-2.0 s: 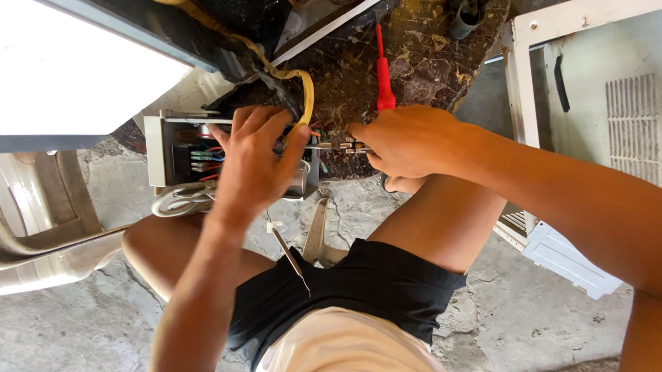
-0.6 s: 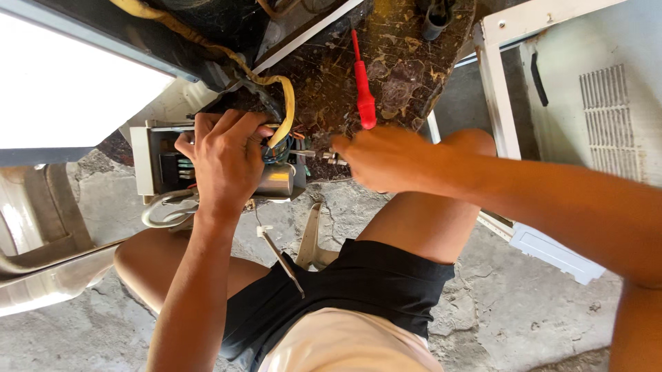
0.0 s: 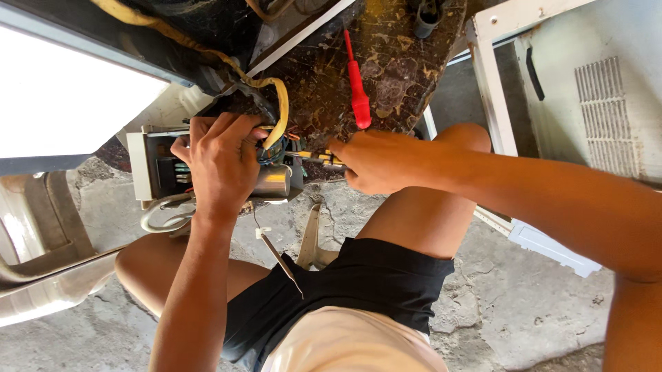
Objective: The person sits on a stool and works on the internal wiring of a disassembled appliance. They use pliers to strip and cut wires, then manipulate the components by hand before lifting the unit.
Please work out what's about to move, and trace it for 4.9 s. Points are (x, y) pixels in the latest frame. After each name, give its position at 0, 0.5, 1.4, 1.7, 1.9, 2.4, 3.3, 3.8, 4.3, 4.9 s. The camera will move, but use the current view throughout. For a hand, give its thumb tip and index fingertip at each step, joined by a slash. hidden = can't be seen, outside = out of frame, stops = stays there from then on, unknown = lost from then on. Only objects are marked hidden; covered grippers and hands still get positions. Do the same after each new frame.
metal multi-tool pliers: (329, 158) (338, 155) (325, 146) (322, 143) (318, 147) (326, 150) (336, 143) (318, 141) (325, 156) (322, 163)
metal electrical control box: (212, 163) (208, 163) (217, 159) (218, 155) (220, 160) (214, 161) (208, 161) (209, 172) (210, 184) (217, 185)
yellow-sleeved wire bundle: (282, 111) (268, 106) (270, 115) (250, 114) (250, 117) (274, 113) (249, 129) (250, 129) (251, 130) (265, 125)
left hand: (245, 133)/(260, 126) (237, 123)/(248, 122) (246, 118)/(254, 113) (232, 112)/(233, 113) (231, 118)/(232, 114) (252, 131)/(252, 113) (266, 138)/(251, 119) unknown
right hand: (354, 171)/(349, 156) (344, 177)/(351, 162) (334, 171)/(346, 150) (336, 169)/(350, 151) (335, 170)/(346, 146) (339, 173)/(351, 150) (350, 173)/(367, 149) (337, 170)/(342, 139) (338, 181)/(350, 155) (334, 184)/(351, 165)

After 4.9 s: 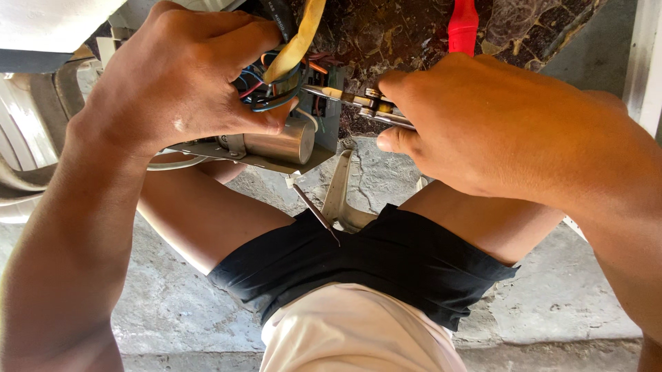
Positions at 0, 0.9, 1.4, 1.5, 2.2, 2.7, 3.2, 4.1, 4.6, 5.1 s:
metal multi-tool pliers: (378, 107) (374, 121) (373, 121) (373, 120) (373, 122) (371, 135) (407, 149) hidden hidden (336, 116)
metal electrical control box: (228, 114) (222, 113) (225, 113) (226, 113) (226, 113) (225, 112) (219, 100) (219, 100) (218, 96) (218, 94)
yellow-sleeved wire bundle: (306, 31) (305, 38) (307, 41) (308, 42) (310, 47) (304, 46) (322, 34) (322, 34) (329, 33) (336, 21)
left hand: (282, 123)/(269, 49) (279, 133)/(260, 56) (282, 141)/(260, 60) (281, 139)/(262, 61) (283, 140)/(266, 62) (289, 125)/(262, 63) (265, 133)/(239, 71) (297, 131)/(259, 95) (280, 121)/(265, 116) (274, 115)/(261, 111)
right hand: (390, 142)/(419, 117) (378, 150)/(414, 131) (378, 155)/(419, 134) (376, 156)/(417, 134) (374, 153)/(414, 133) (379, 161)/(413, 146) (397, 170)/(425, 153) (348, 88)/(362, 54) (336, 93)/(343, 67) (370, 8)/outside

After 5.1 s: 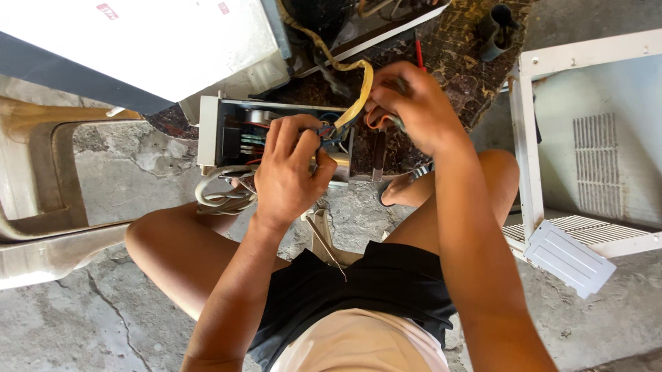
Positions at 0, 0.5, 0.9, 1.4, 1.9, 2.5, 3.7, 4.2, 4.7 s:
metal electrical control box: (274, 137) (271, 143) (274, 154) (278, 152) (266, 159) (275, 162) stops
yellow-sleeved wire bundle: (364, 93) (364, 99) (364, 99) (371, 82) (348, 94) (348, 94) (357, 93) stops
left hand: (318, 151)/(314, 147) (208, 173)/(201, 163) (214, 178)/(200, 161) (231, 198)/(221, 189) (231, 178)/(216, 164) (273, 177)/(267, 164) (272, 178)/(275, 167) (272, 179)/(273, 166) (271, 165)/(266, 160)
right hand: (377, 89)/(374, 81) (388, 98)/(391, 75) (347, 166)/(348, 152) (360, 128)/(369, 102) (387, 85)/(389, 76) (375, 120)/(368, 124) (363, 122)/(361, 106) (372, 104)/(359, 105) (399, 94)/(398, 78)

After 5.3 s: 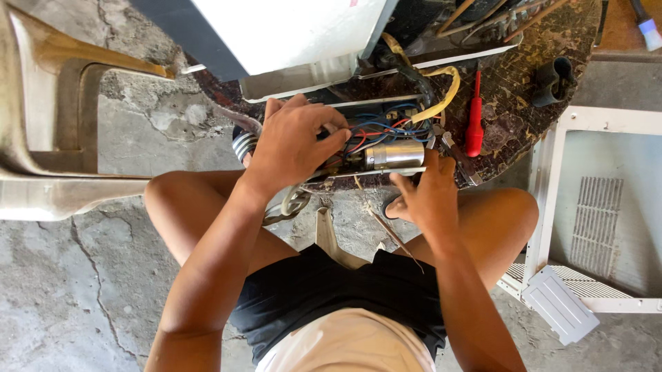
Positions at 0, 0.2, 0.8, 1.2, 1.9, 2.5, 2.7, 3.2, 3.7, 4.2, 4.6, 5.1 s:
metal multi-tool pliers: (441, 145) (439, 157) (506, 250) (403, 193) (317, 116) (346, 109) (349, 104) (323, 119) (383, 147) (386, 197) (366, 197) (356, 191)
metal electrical control box: (352, 139) (354, 144) (345, 148) (345, 148) (326, 146) (340, 146) (339, 148) (336, 146) (350, 150) (349, 140) (347, 143) (341, 141)
left hand: (345, 136)/(342, 133) (337, 132)/(339, 128) (414, 268)/(415, 226) (403, 243)/(388, 186) (290, 131)/(274, 104) (293, 130)/(284, 110) (291, 130)/(283, 110) (290, 129)/(283, 110) (304, 157)/(285, 117) (305, 180)/(276, 141) (312, 181)/(280, 149) (313, 185)/(280, 155)
right hand: (395, 179)/(422, 155) (421, 184)/(442, 154) (542, 273)/(496, 261) (408, 221)/(391, 178) (342, 153)/(330, 145) (370, 148)/(360, 142) (358, 150)/(353, 138) (336, 161)/(338, 145) (409, 176)/(400, 167) (399, 219)/(417, 228) (383, 224)/(411, 230) (393, 218)/(421, 220)

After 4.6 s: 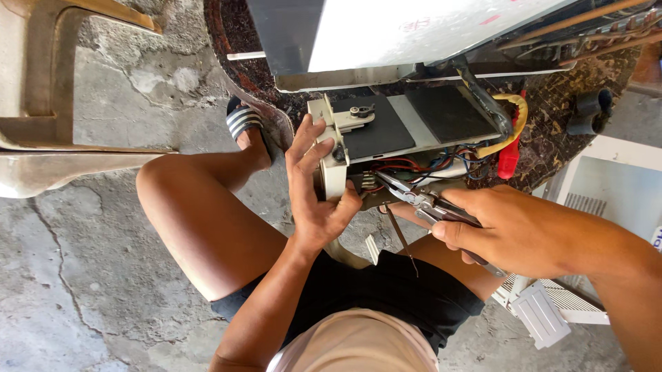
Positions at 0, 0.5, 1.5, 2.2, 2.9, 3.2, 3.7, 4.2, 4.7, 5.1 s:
metal multi-tool pliers: (434, 209) (426, 202) (420, 198) (464, 192) (429, 217) (422, 216) (421, 210) (428, 213) (530, 184) (501, 145)
left hand: (353, 178)/(328, 141) (351, 181)/(327, 147) (352, 187)/(328, 159) (349, 185)/(326, 155) (347, 178)/(326, 142) (343, 177)/(324, 141) (342, 177)/(325, 142) (341, 174)/(324, 138) (338, 170)/(325, 124) (339, 168)/(326, 118)
right hand: (431, 232)/(455, 240) (441, 227)/(467, 231) (434, 220)/(467, 222) (474, 218)/(505, 216) (429, 235)/(420, 228) (420, 232)/(409, 207) (420, 223)/(408, 218) (431, 235)/(420, 215) (511, 197)/(523, 173) (471, 161)/(498, 137)

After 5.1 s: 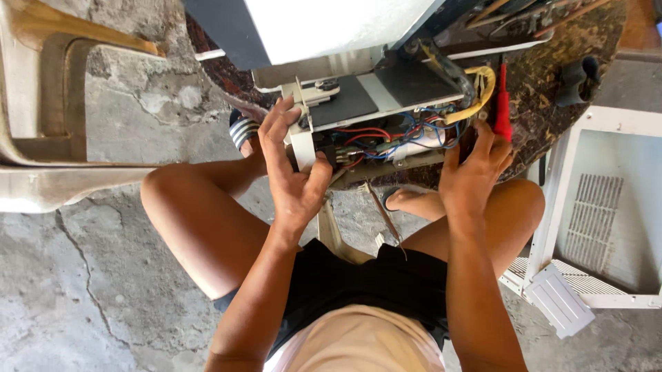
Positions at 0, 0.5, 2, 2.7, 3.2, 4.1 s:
metal multi-tool pliers: (479, 126) (473, 136) (473, 136) (490, 141) (449, 189) (425, 141)
metal electrical control box: (374, 126) (374, 125) (369, 125) (372, 140) (369, 133) (372, 138)
left hand: (316, 161)/(295, 113) (316, 161)/(293, 114) (309, 160)/(290, 110) (310, 153)/(291, 103) (315, 140)/(293, 96) (317, 124)/(297, 101)
right hand: (455, 146)/(478, 120) (355, 164)/(351, 151) (458, 146)/(484, 140) (493, 159)/(494, 160) (472, 211)/(453, 182) (443, 155)/(448, 135)

